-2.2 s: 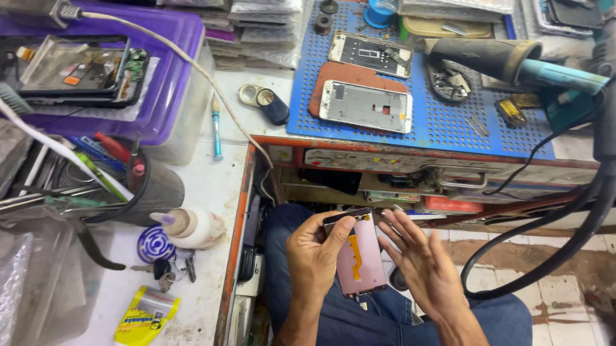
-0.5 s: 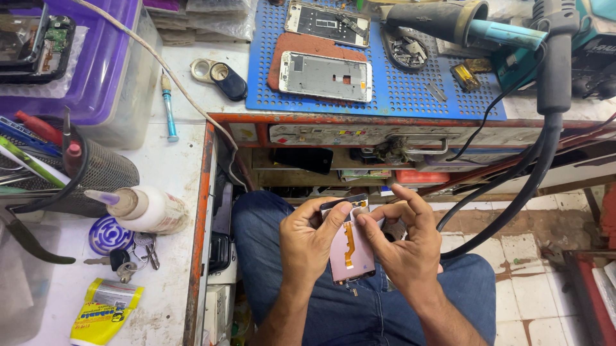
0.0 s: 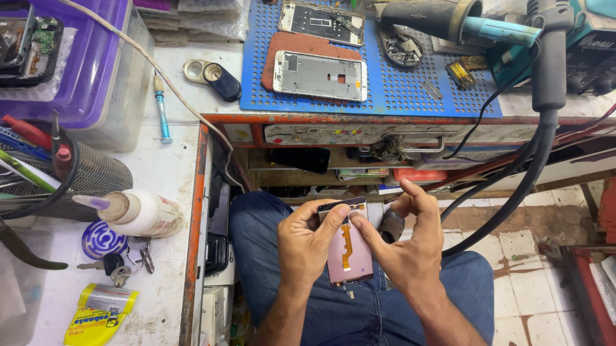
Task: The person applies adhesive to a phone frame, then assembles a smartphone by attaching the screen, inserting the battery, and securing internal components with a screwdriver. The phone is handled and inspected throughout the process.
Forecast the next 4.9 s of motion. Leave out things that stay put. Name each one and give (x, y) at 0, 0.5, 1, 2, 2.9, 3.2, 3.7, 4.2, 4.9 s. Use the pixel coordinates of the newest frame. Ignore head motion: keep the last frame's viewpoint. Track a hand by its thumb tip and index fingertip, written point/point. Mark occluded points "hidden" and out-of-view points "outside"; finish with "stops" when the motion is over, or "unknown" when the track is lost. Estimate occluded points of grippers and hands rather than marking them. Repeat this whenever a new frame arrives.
white phone screen panel with orange flex cable: (347, 244) (352, 249) (351, 248) (353, 251) (368, 218) (369, 217) (376, 217) (379, 222) (397, 184)
left hand: (342, 208)/(342, 203) (349, 215)/(348, 206) (349, 215)/(350, 208) (353, 218)/(353, 211) (359, 254)/(356, 220) (363, 242)/(357, 218) (354, 238)/(351, 207) (365, 231)/(366, 208) (355, 191)/(325, 135)
right hand: (361, 219)/(409, 180) (370, 215)/(366, 208) (361, 224)/(361, 212) (362, 222)/(364, 211) (389, 211)/(391, 196) (389, 211)/(392, 196) (415, 212)/(387, 201) (411, 220)/(372, 220) (414, 220)/(398, 189)

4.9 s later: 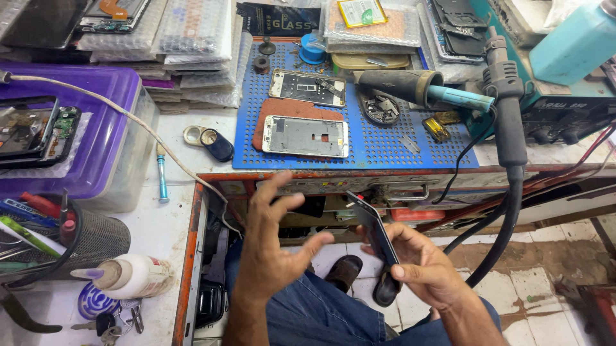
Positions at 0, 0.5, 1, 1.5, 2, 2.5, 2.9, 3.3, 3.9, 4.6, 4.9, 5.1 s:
white phone screen panel with orange flex cable: (375, 233) (351, 121) (348, 140) (362, 187) (359, 199) (353, 197) (362, 203) (362, 209) stops
white phone frame with internal components: (305, 136) (298, 139) (296, 144) (307, 179) (335, 199) (336, 203) (350, 208) (345, 210) stops
left hand: (333, 242)/(301, 194) (282, 161)/(258, 91) (292, 164)/(253, 94) (289, 195)/(261, 126) (322, 212)/(296, 144) (333, 219)/(307, 148) (342, 234)/(315, 161) (338, 233)/(307, 160) (339, 235)/(308, 163) (342, 236)/(317, 163) (342, 234)/(316, 163) (343, 230)/(317, 162)
right hand: (391, 268)/(378, 236) (362, 165)/(367, 134) (360, 176)/(360, 140) (374, 228)/(374, 181) (369, 250)/(372, 194) (362, 250)/(368, 191) (369, 260)/(373, 191) (369, 264)/(369, 201) (365, 266)/(363, 204) stops

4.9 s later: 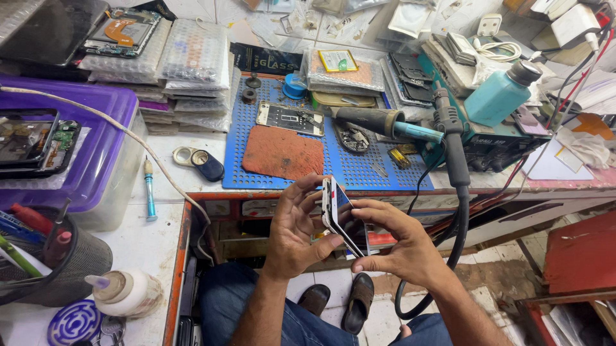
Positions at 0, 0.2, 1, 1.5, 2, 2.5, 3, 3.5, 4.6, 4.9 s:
white phone screen panel with orange flex cable: (350, 219) (348, 219) (350, 218) (350, 220) (344, 219) (331, 214) (334, 212) (333, 211) (334, 214) (339, 218)
left hand: (339, 239)/(315, 176) (340, 236)/(315, 175) (342, 238)/(319, 176) (344, 240)/(322, 178) (327, 225)/(308, 170) (303, 211)/(299, 167) (304, 207)/(304, 164) (322, 204)/(292, 170) (329, 208)/(291, 169) (331, 209)/(303, 171)
right hand: (356, 271)/(353, 213) (356, 272)/(353, 213) (356, 274)/(349, 212) (356, 276)/(349, 214) (357, 287)/(356, 208) (374, 239)/(360, 217) (372, 240)/(363, 216) (364, 244)/(363, 218) (362, 242)/(362, 229) (365, 246)/(366, 231)

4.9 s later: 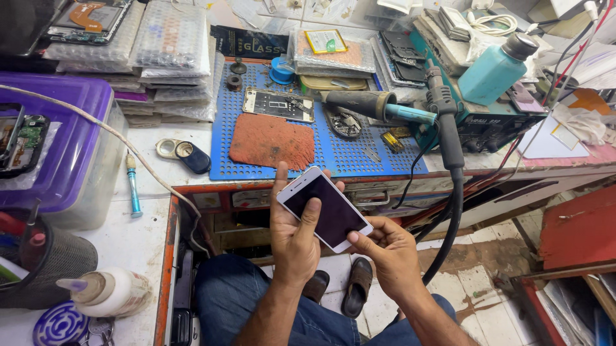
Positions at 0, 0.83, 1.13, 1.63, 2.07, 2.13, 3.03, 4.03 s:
white phone screen panel with orange flex cable: (324, 209) (316, 210) (322, 213) (346, 229) (346, 226) (346, 226) (358, 227) hidden
white phone frame with internal components: (324, 209) (316, 210) (322, 213) (345, 225) (346, 224) (346, 224) (356, 225) (353, 243)
left hand: (314, 201)/(284, 162) (300, 203)/(272, 170) (314, 207)/(280, 169) (352, 231)/(324, 181) (354, 231)/(331, 185) (352, 231)/(328, 186) (360, 236)/(341, 189) (347, 255)/(296, 188)
right hand: (353, 234)/(353, 220) (360, 241)/(374, 227) (360, 238)/(371, 226) (361, 223)/(370, 192) (357, 224)/(359, 202) (357, 225)/(359, 202) (367, 232)/(370, 223) (365, 281)/(351, 241)

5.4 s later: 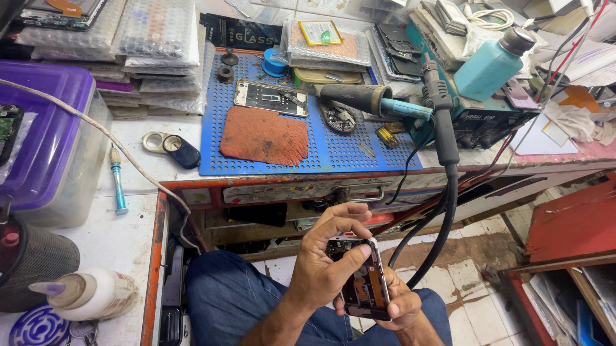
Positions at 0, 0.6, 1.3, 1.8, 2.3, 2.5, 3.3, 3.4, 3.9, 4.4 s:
white phone frame with internal components: (361, 279) (373, 270) (313, 236) (279, 196) (281, 194) stops
left hand: (365, 248)/(368, 240) (338, 218)/(345, 193) (269, 192)/(322, 185) (238, 153)/(290, 159) (242, 152)/(291, 160) (242, 152)/(292, 160) (243, 150)/(291, 161) (242, 150)/(290, 158) (244, 151)/(293, 158) (252, 152)/(298, 164)
right hand: (393, 306)/(350, 278) (413, 292)/(358, 279) (376, 230)/(364, 230) (291, 153)/(283, 140) (294, 159)/(281, 151) (295, 159)/(280, 152) (297, 180)/(276, 157) (294, 175)/(274, 156) (304, 177)/(284, 160) (306, 183)/(290, 169)

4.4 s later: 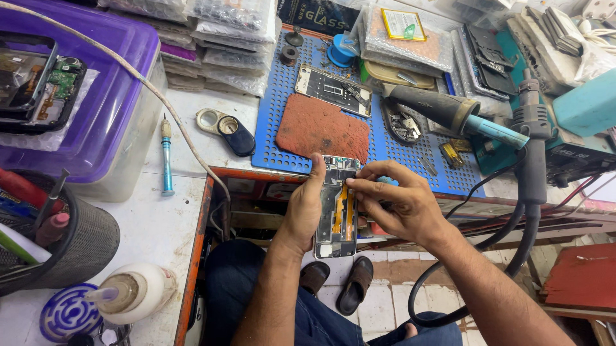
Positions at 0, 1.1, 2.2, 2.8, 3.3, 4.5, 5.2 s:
white phone frame with internal components: (337, 207) (335, 206) (335, 205) (335, 207) (337, 207) (350, 216) (368, 214)
left hand: (314, 156)/(357, 176) (314, 157)/(358, 178) (314, 158)/(354, 179) (314, 158)/(356, 178) (312, 159)/(353, 173) (308, 174)/(376, 189) (374, 231)/(369, 202)
right hand: (363, 200)/(350, 183) (362, 204)/(347, 185) (352, 197)/(348, 185) (352, 198)/(346, 183) (358, 203)/(345, 185) (356, 244)/(354, 224) (372, 233)/(373, 225)

